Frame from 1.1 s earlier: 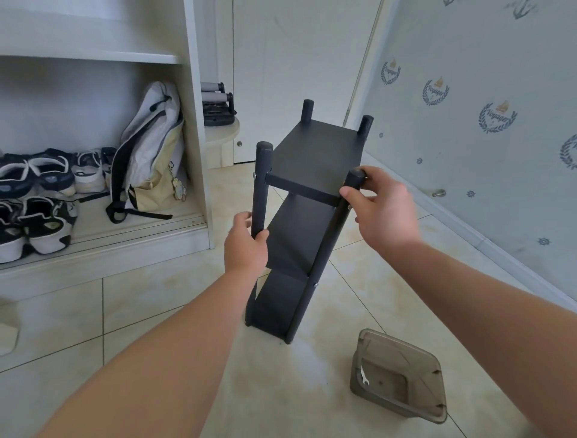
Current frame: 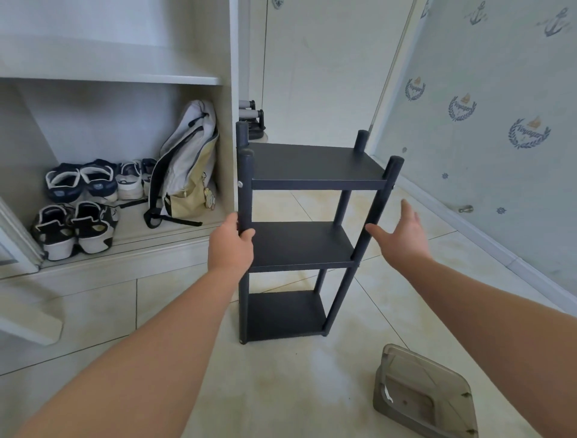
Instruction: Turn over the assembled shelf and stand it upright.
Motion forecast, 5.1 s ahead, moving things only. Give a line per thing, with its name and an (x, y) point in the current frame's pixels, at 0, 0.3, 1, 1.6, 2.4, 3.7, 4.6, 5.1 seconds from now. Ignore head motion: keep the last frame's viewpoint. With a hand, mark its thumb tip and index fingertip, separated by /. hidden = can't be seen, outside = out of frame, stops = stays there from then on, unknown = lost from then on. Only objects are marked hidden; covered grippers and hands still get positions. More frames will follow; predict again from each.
black three-tier shelf: (299, 242) (296, 244) (300, 252) (300, 252) (300, 252) (305, 276) (361, 159) (377, 130)
left hand: (248, 228)/(244, 220) (244, 221)/(240, 214) (254, 260)/(224, 237) (263, 385)/(253, 341) (258, 128)/(213, 120) (253, 159)/(241, 178) (339, 17)/(329, 38) (363, 17)/(358, 27)
right hand: (371, 222)/(402, 199) (374, 220)/(375, 210) (357, 261)/(377, 232) (302, 363)/(310, 326) (401, 158)/(388, 132) (369, 174)/(375, 192) (450, 45)/(447, 69) (445, 35)/(445, 54)

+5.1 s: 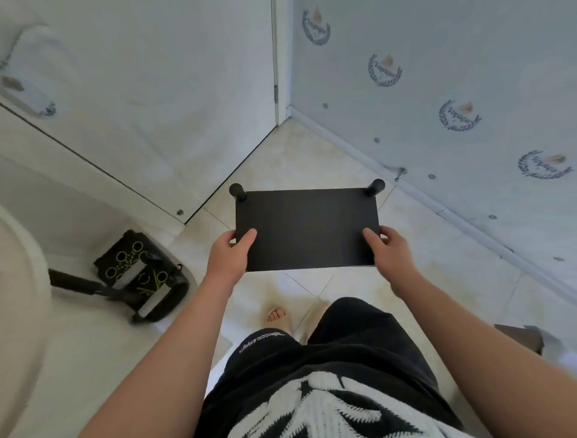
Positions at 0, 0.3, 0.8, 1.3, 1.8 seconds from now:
black three-tier shelf: (307, 228) (319, 184) (344, 142) (354, 142) (364, 137)
left hand: (251, 228)/(248, 230) (279, 150)/(274, 155) (325, 70)/(315, 80) (343, 67)/(333, 76) (354, 71)/(346, 78)
right hand: (367, 228)/(369, 226) (378, 165)/(380, 169) (405, 100)/(400, 112) (397, 100)/(397, 113) (402, 102)/(402, 110)

